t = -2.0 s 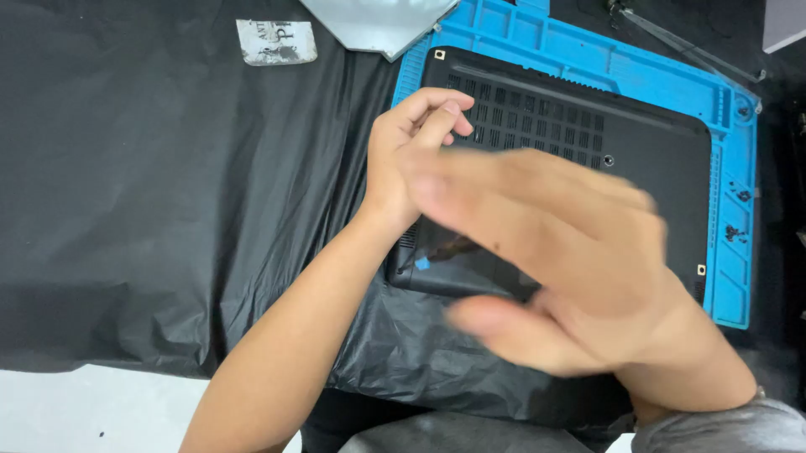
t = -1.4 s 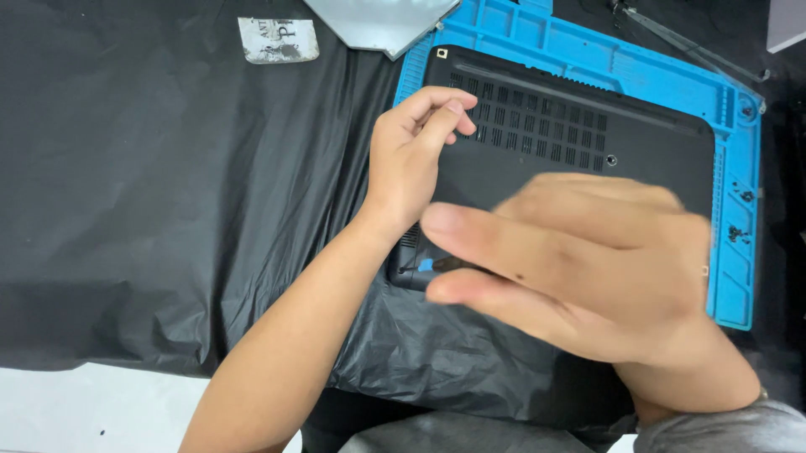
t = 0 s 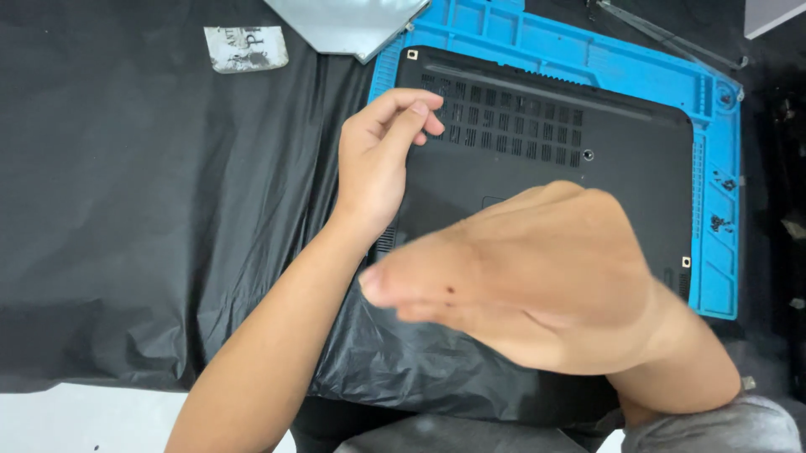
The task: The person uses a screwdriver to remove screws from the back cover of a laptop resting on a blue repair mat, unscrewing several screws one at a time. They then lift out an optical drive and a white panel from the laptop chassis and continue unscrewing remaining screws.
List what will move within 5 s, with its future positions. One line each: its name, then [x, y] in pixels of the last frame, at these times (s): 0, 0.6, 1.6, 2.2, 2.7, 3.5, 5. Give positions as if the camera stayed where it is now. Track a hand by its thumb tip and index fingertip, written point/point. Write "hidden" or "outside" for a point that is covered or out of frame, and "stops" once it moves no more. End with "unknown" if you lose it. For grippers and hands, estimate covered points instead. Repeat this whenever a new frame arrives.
black screwdriver with blue tape: hidden [768, 56] [591, 187] [585, 190] [585, 192] [604, 198] [618, 199]
left hand: [421, 107]/[439, 103] [481, 229]/[493, 190] [491, 221]/[493, 193] [489, 226]/[492, 199] [490, 226]/[494, 205] [489, 219]/[496, 208] [487, 234]/[488, 214]
right hand: [406, 307]/[398, 278] [643, 108]/[655, 65] [511, 215]/[512, 197] [512, 215]/[518, 205] [518, 213]/[522, 203] [513, 222]/[535, 204] [560, 211]/[567, 205]

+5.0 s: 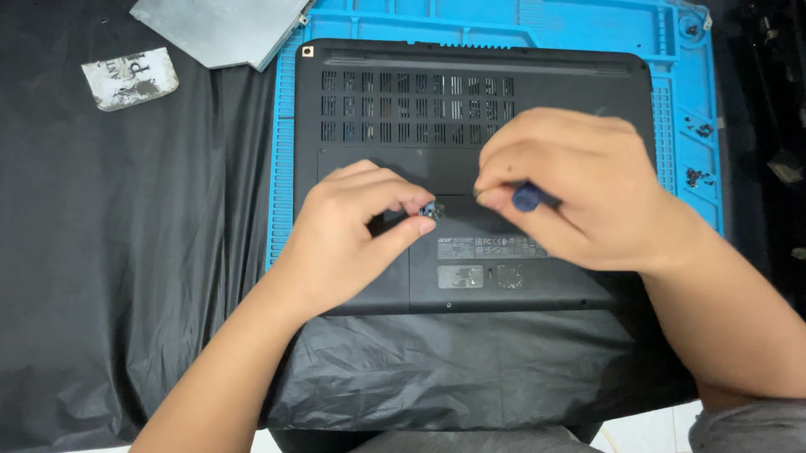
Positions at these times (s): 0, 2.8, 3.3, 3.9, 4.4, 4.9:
black screwdriver with blue tape: [549, 171] hidden [638, 180] outside outside outside
small blue magnet holding screws: [432, 210] [436, 226] stops
tiny black screw: [476, 194] [441, 221] [463, 227] [739, 214] [699, 237] [698, 236]
left hand: [427, 226]/[426, 204] [445, 227]/[424, 224] [449, 242]/[435, 225] [338, 208]/[336, 188] [281, 243]/[274, 216] [290, 250]/[280, 220]

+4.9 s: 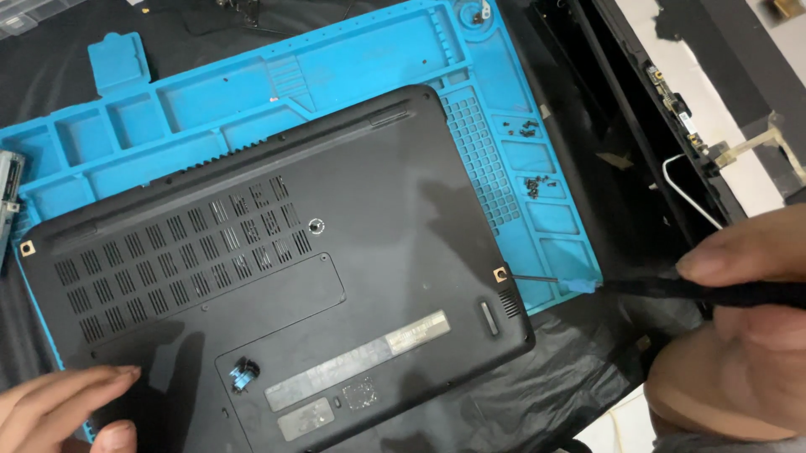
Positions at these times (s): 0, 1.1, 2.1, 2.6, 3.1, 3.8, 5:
black screwdriver with blue tape: [667, 289] [643, 286] [635, 283] [633, 285] [650, 300] [608, 265] [261, 364]
small blue magnet holding screws: [243, 374] [243, 374] [243, 374] [243, 374] [243, 374] [243, 374] [211, 381]
left hand: [137, 411]/[120, 380] [137, 388]/[132, 368] [143, 387]/[136, 363] [148, 384]/[140, 361] [147, 382]/[137, 364] [162, 386]/[140, 364] [211, 406]/[175, 397]
right hand: [776, 333]/[753, 309] [687, 304]/[692, 235] [658, 274]/[602, 271] [704, 362]/[647, 265] [707, 316]/[634, 299] [646, 266]/[644, 252] [225, 409]/[192, 397]

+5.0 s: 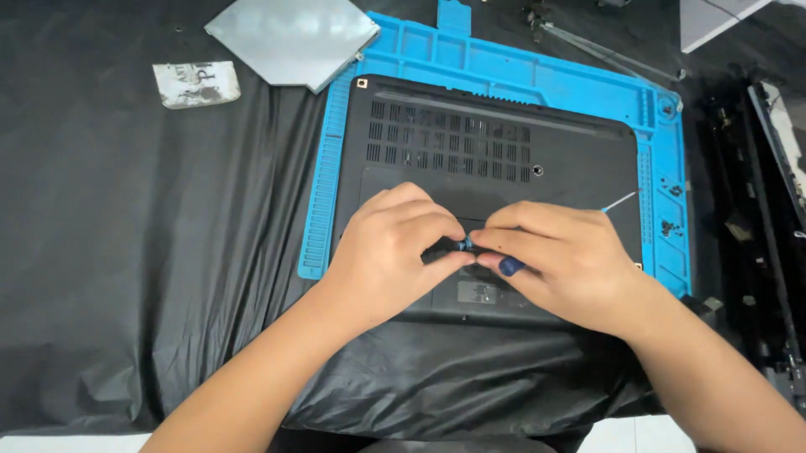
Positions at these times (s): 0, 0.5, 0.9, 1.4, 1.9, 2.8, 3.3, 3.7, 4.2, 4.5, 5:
black screwdriver with blue tape: [560, 237] [539, 236] [567, 232] [566, 242] [676, 264] [675, 270] [708, 231] [727, 132] [659, 14] [653, 9] [649, 5]
tiny black screw: hidden hidden hidden [489, 257] [482, 253] [481, 256] [494, 250] [534, 205] [564, 75] [565, 61] [573, 52]
left hand: [466, 261]/[452, 240] [457, 269]/[446, 251] [473, 257]/[478, 228] [472, 260]/[482, 247] [476, 255]/[478, 248] [473, 258]/[474, 250] [471, 257]/[475, 249] [462, 251]/[467, 219] [460, 274]/[461, 236] [453, 277]/[450, 240] [448, 277]/[450, 239]
right hand: [484, 265]/[482, 241] [477, 275]/[477, 255] [501, 257]/[501, 242] [501, 271]/[504, 256] outside/[773, 234] outside/[800, 249] outside/[797, 173] [801, 93]/outside outside outside outside

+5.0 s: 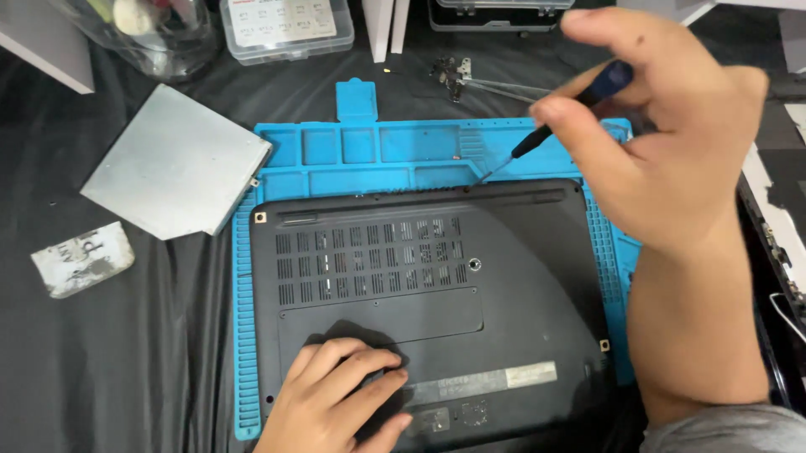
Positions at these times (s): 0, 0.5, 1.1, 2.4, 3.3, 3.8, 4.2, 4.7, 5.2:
black screwdriver with blue tape: [542, 133] [543, 116] [533, 131] [534, 133] [529, 140] [532, 136] [526, 143] [494, 147] [474, 274]
small blue magnet holding screws: [393, 388] [393, 388] [393, 388] [393, 388] [393, 388] [393, 388] [393, 388] [392, 366] [376, 335]
left hand: [401, 419]/[396, 376] [387, 412]/[394, 374] [377, 410]/[392, 374] [382, 404]/[388, 375] [383, 410]/[385, 363] [379, 401]/[372, 330] [383, 413]/[395, 337] [389, 384]/[388, 356] [371, 346]/[363, 317]
right hand: [554, 96]/[577, 40] [568, 95]/[595, 26] [530, 105]/[555, 43] [544, 98]/[560, 59] [514, 121]/[541, 49] [542, 128]/[538, 70] [536, 103]/[529, 81] [504, 134]/[501, 119] [409, 334]/[399, 316]

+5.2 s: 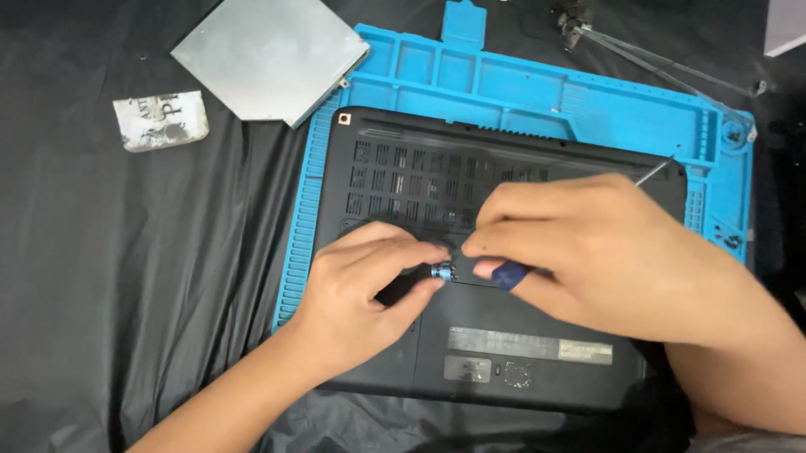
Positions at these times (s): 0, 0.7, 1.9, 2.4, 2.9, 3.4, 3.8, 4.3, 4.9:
black screwdriver with blue tape: [582, 223] [530, 237] [553, 246] [670, 215] [648, 223] [643, 231] [637, 226] [636, 214] [690, 111]
tiny black screw: hidden hidden hidden [442, 282] [429, 257] [429, 260] [426, 258] [425, 255] [495, 176]
left hand: [436, 280]/[439, 247] [428, 279]/[438, 204] [453, 314]/[450, 287] [436, 287]/[441, 279] [421, 260]/[431, 265] [421, 262]/[430, 266] [421, 262]/[429, 269] [415, 258]/[425, 264] [429, 276]/[433, 226]
right hand: [488, 273]/[484, 252] [461, 288]/[448, 270] [487, 308]/[461, 300] [630, 254]/[609, 221] outside/[768, 173] outside/[783, 166] outside/[770, 172] outside/[787, 166] [764, 103]/outside

